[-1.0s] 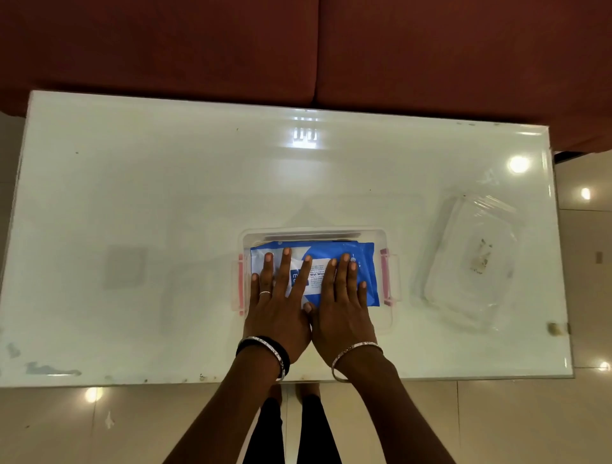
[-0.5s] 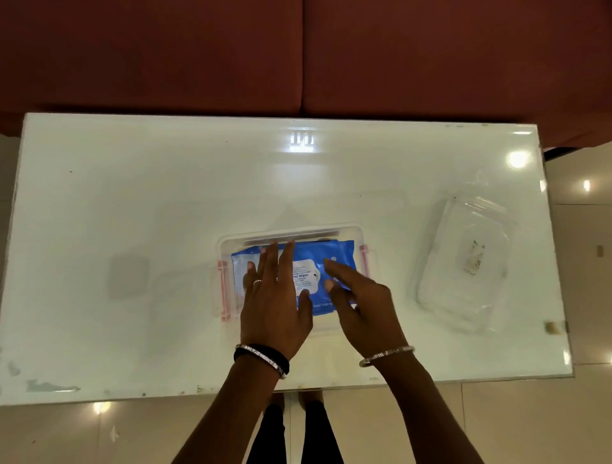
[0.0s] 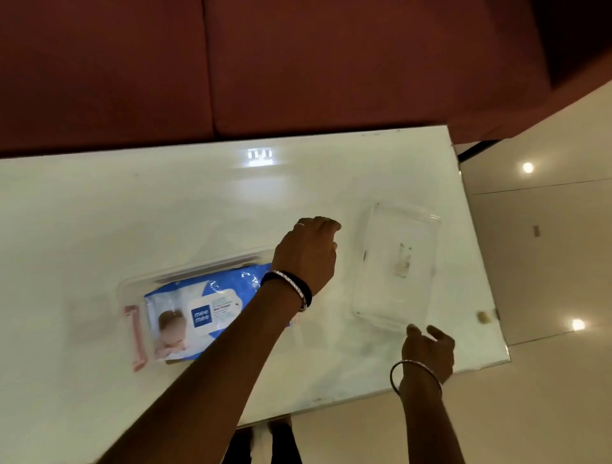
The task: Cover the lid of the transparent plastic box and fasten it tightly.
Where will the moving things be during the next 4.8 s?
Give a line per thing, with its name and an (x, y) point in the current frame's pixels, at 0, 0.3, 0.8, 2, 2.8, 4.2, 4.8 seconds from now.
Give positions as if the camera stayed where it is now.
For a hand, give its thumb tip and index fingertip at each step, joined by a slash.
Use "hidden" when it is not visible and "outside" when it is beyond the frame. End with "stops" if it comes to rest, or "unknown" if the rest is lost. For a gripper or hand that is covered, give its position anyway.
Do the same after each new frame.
blue wet wipe package: (212, 312) (212, 312) (212, 312) (212, 312) (212, 312) (206, 318) (199, 282)
transparent plastic box with red latches: (210, 316) (210, 316) (210, 316) (210, 316) (212, 320) (207, 321) (198, 285)
transparent plastic lid: (397, 265) (397, 265) (404, 258) (204, 317) (219, 315) (213, 316) (203, 279)
left hand: (332, 239)/(338, 219) (366, 220)/(374, 191) (378, 198)/(372, 192) (82, 341)/(84, 296) (126, 342)/(127, 325) (115, 340)/(95, 318) (106, 293)/(88, 271)
right hand: (410, 326)/(425, 330) (402, 327)/(420, 334) (413, 328)/(425, 325) (281, 308)/(289, 272) (286, 310)/(298, 274) (287, 307)/(293, 289) (279, 281)/(286, 263)

